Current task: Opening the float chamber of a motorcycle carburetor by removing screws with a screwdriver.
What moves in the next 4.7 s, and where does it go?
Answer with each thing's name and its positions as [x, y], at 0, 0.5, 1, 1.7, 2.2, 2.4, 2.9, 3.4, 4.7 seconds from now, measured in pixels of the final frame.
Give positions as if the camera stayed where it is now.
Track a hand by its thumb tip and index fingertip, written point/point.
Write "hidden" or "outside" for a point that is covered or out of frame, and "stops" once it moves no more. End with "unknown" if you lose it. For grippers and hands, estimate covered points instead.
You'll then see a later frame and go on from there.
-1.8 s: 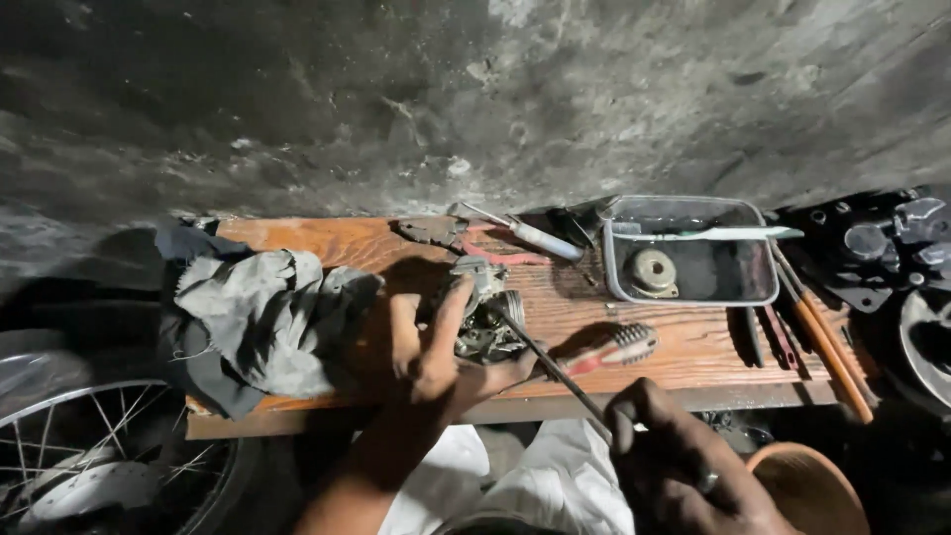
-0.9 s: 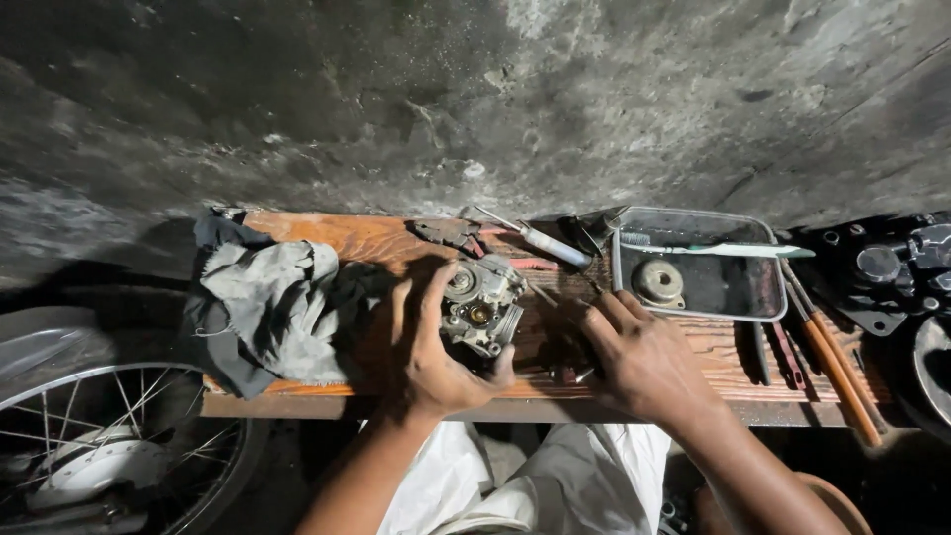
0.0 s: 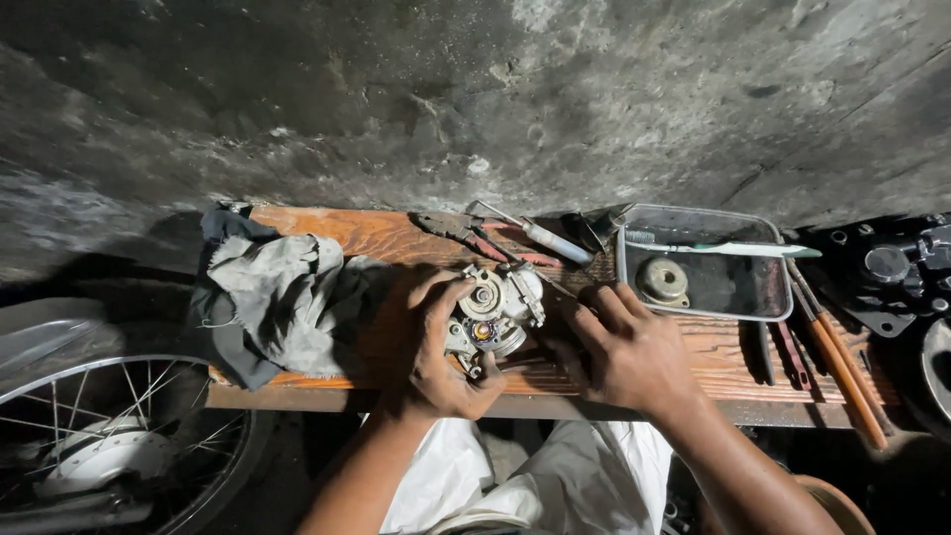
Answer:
metal carburetor body: [493, 312] [488, 307] [485, 303] [474, 304] stops
left hand: [497, 349]/[474, 283] [490, 349]/[470, 282] [485, 345]/[466, 272] [485, 352]/[469, 273] [481, 350]/[463, 277] [482, 349]/[463, 276] [486, 344]/[463, 278] [492, 325]/[463, 275] [488, 341]/[470, 273]
right hand: [563, 350]/[573, 313] [547, 322]/[554, 308] [521, 340]/[519, 320] [503, 335]/[503, 330] [497, 319]/[499, 320] [491, 325]/[495, 326] [489, 329]/[498, 324] [486, 331]/[501, 309] [491, 325]/[496, 313]

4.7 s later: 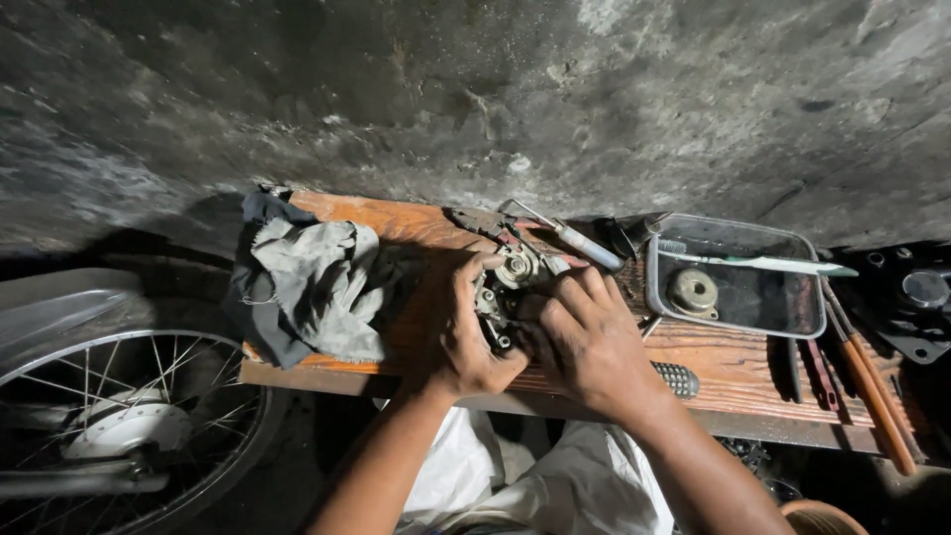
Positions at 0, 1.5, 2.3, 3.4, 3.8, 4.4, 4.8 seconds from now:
right hand: [530, 322]/[534, 311] [531, 315]/[543, 300] [521, 313]/[533, 300] [538, 312]/[531, 283] stops

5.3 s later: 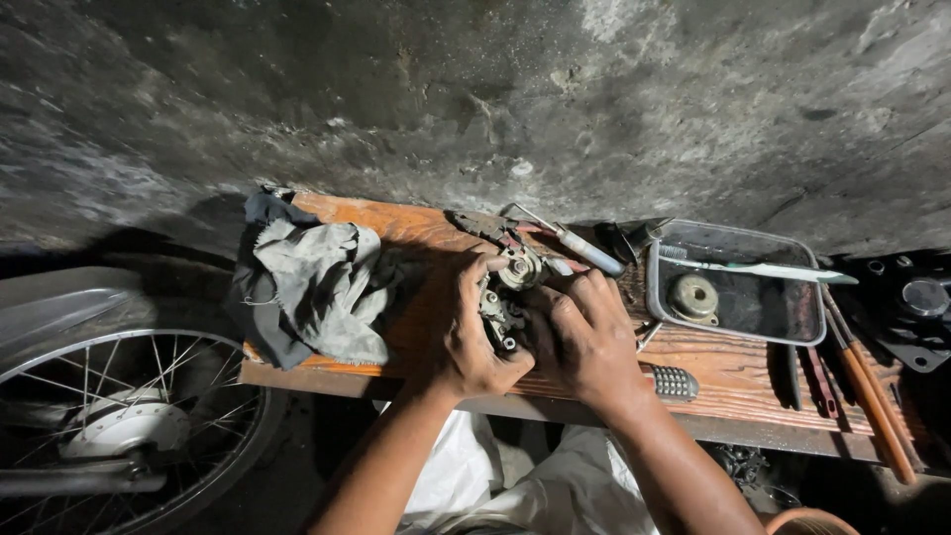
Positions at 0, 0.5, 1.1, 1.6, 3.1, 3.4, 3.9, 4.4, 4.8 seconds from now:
small black diaphragm with brass center: hidden hidden hidden hidden [574, 271] [605, 263] [629, 287] [635, 310] [635, 317]
right hand: [525, 307]/[528, 291] [530, 305]/[535, 288] [532, 307]/[538, 286] [534, 308]/[539, 285] [598, 265]/[583, 268] [616, 268]/[620, 263] [641, 306]/[642, 299] [646, 322]/[648, 331] [647, 331]/[651, 336]

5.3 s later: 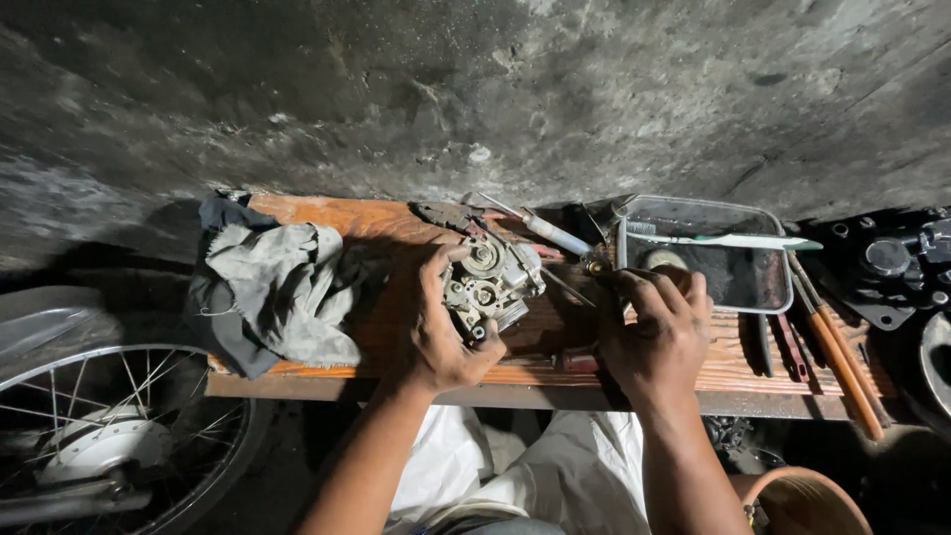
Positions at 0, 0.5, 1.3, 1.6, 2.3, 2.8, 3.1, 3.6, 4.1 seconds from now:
metal carburetor body: [490, 285] [493, 284] [489, 285] [493, 283] [510, 284] stops
left hand: [499, 327]/[475, 253] [499, 327]/[475, 255] [497, 324]/[472, 250] [508, 324]/[470, 245] [545, 324]/[490, 247] [542, 320]/[490, 247] stops
right hand: [605, 285]/[610, 279] [583, 290]/[598, 285] [591, 310]/[592, 297] [596, 321]/[592, 310] [630, 312]/[635, 306] [618, 318]/[627, 307] stops

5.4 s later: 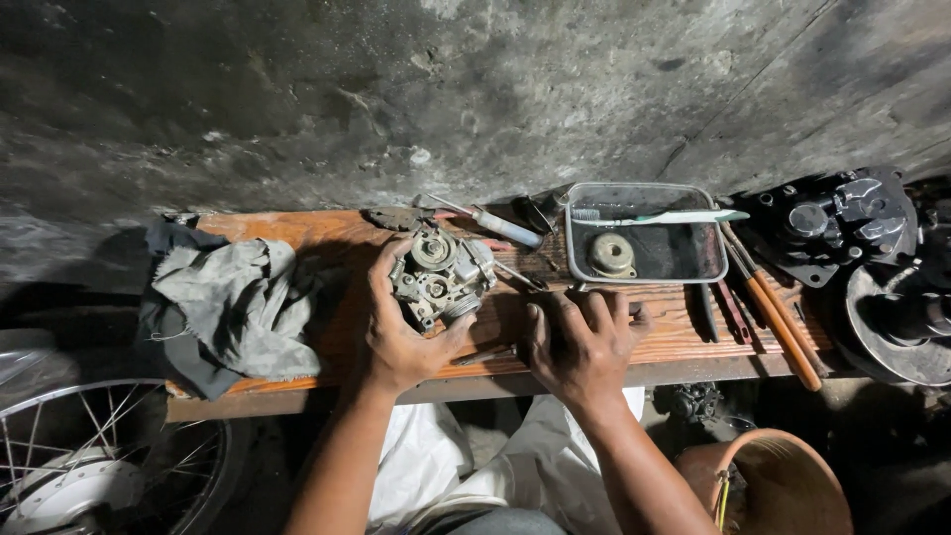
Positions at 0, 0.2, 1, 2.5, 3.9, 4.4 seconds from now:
left hand: [477, 313]/[413, 244] [476, 315]/[416, 246] [453, 323]/[400, 236] [425, 335]/[402, 239] [468, 309]/[402, 234] [411, 283]/[391, 259]
right hand: [540, 308]/[544, 293] [534, 322]/[543, 298] [533, 357]/[548, 307] [545, 360]/[560, 317] [540, 356]/[554, 325] [541, 357]/[555, 327]

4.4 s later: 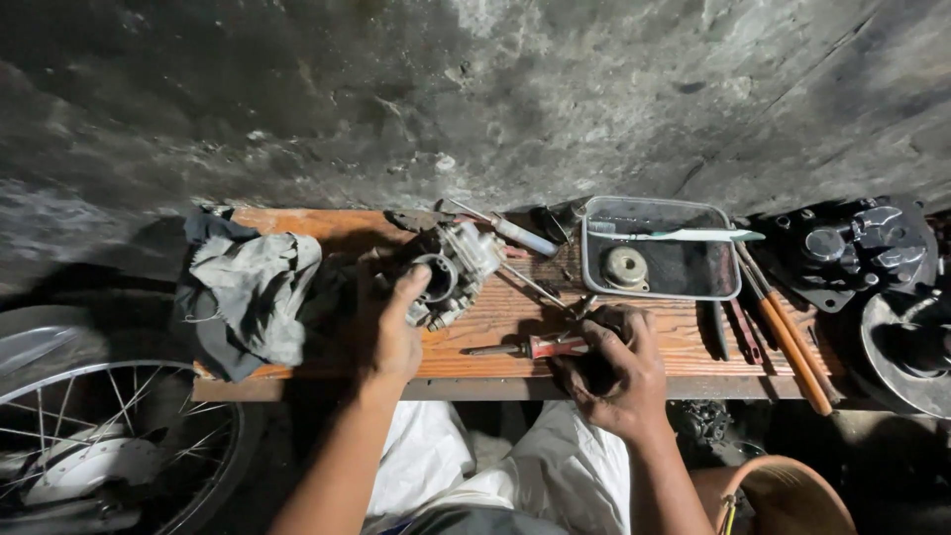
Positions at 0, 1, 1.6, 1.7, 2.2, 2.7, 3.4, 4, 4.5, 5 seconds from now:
red-handled screwdriver with black grip: [553, 348] [556, 342] [557, 338] [556, 336] [577, 339] [563, 333] [558, 328] stops
left hand: [438, 282]/[419, 258] [445, 237]/[411, 242] [441, 250]/[419, 213] [447, 251]/[438, 208] [467, 328]/[496, 243] [472, 333]/[485, 245] [476, 326]/[489, 246] [474, 328]/[487, 245] [492, 319]/[491, 243] [466, 328]/[495, 241]
right hand: [559, 361]/[575, 332] [564, 359]/[582, 331] [573, 355]/[587, 342] [576, 357]/[590, 345] [595, 356]/[606, 334] [584, 355]/[595, 324] [578, 339]/[577, 328] [588, 325]/[589, 344] [597, 331]/[592, 341] [580, 339]/[572, 354]

